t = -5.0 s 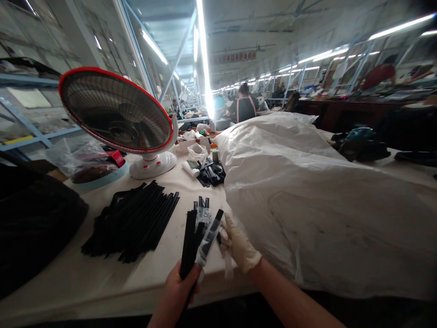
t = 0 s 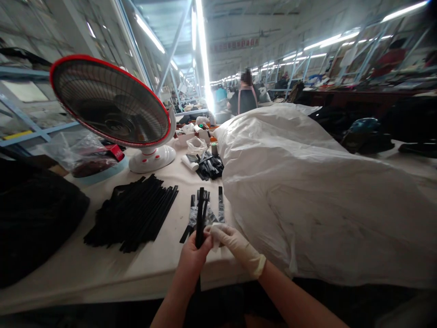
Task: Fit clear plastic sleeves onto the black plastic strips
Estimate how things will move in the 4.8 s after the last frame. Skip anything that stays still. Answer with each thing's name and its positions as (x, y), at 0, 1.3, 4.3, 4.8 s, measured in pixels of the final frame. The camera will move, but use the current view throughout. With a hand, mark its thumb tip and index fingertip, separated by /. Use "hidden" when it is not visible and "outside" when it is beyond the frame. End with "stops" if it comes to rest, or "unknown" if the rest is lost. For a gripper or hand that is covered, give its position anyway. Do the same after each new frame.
bunch of black plastic strips: (201, 220) (191, 253) (302, 247) (285, 243)
bunch of clear plastic sleeves: (218, 234) hidden (351, 274) (356, 235)
left hand: (218, 235)/(212, 239) (201, 261)/(200, 266) (319, 267)/(307, 253) unknown

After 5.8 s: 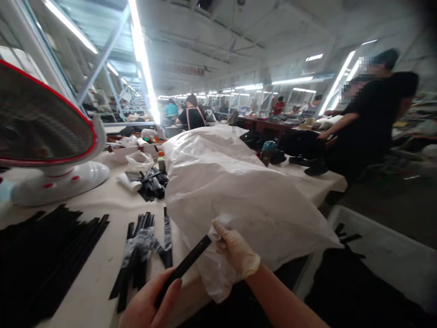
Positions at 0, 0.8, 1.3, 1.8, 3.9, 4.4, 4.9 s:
bunch of black plastic strips: (186, 264) (186, 257) (176, 268) (143, 270) hidden hidden hidden
bunch of black plastic strips: hidden hidden hidden hidden hidden (118, 289) (116, 298)
black plastic strip: hidden hidden hidden hidden hidden (146, 292) (142, 304)
bunch of clear plastic sleeves: (220, 230) (183, 255) (193, 270) (178, 268) (177, 236) (181, 229) (183, 224)
left hand: (178, 281)/(179, 270) (158, 288)/(164, 285) (159, 300)/(161, 317) (155, 261)/(155, 254) unknown
right hand: (214, 222)/(218, 234) (170, 274)/(165, 274) (181, 252)/(176, 266) (177, 235)/(173, 237) (168, 232)/(172, 243) (158, 248)/(159, 242) (162, 243)/(161, 239)

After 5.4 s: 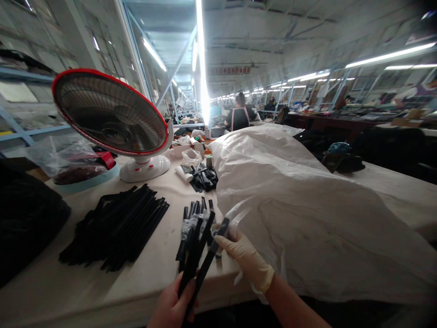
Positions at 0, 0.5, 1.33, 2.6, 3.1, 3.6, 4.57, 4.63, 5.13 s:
bunch of black plastic strips: (190, 257) (186, 244) (205, 230) (210, 251) (209, 251) (208, 251) (200, 247) (199, 245) (218, 227)
black plastic strip: (208, 260) (211, 240) hidden hidden hidden hidden hidden hidden hidden
black plastic strip: (203, 241) hidden hidden (218, 262) (217, 262) (217, 262) (215, 239) (216, 239) (218, 234)
bunch of clear plastic sleeves: (234, 232) (232, 236) (228, 243) (238, 219) (235, 228) (236, 221) hidden hidden hidden
left hand: (199, 272)/(201, 274) (199, 267)/(196, 276) (215, 248)/(213, 251) (210, 283)/(215, 293) unknown

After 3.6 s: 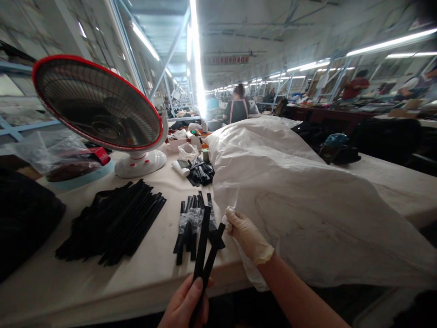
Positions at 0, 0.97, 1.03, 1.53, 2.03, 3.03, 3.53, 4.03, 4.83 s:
bunch of black plastic strips: (202, 244) (194, 240) (192, 239) (212, 220) (228, 205) (238, 226) (234, 238) (229, 252) (217, 241)
black plastic strip: (212, 253) (211, 231) (212, 232) (213, 227) (213, 227) (213, 227) (213, 227) (213, 227) hidden
left hand: (203, 278)/(211, 288) (202, 265)/(199, 269) (205, 264)/(200, 268) unknown
right hand: (226, 211)/(228, 221) (219, 225)/(201, 234) (214, 231)/(198, 238) (248, 226)/(235, 227) (273, 210)/(269, 207) (266, 232)/(265, 244) (255, 226)/(245, 234) (232, 238)/(219, 248) (224, 233)/(205, 240)

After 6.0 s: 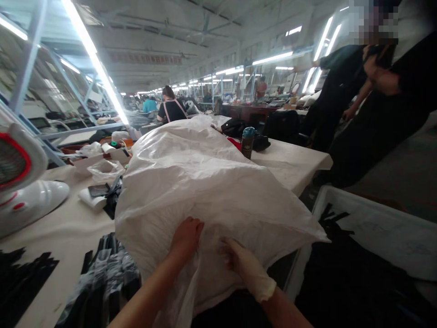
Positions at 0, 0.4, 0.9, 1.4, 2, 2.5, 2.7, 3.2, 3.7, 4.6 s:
bunch of clear plastic sleeves: hidden hidden (145, 230) (109, 254) outside outside outside outside outside outside
left hand: (202, 223)/(201, 230) (190, 230)/(196, 223) (136, 229)/(143, 215) unknown
right hand: (227, 239)/(220, 238) (212, 236)/(212, 230) (213, 217)/(216, 204) (212, 233)/(210, 220) outside unknown

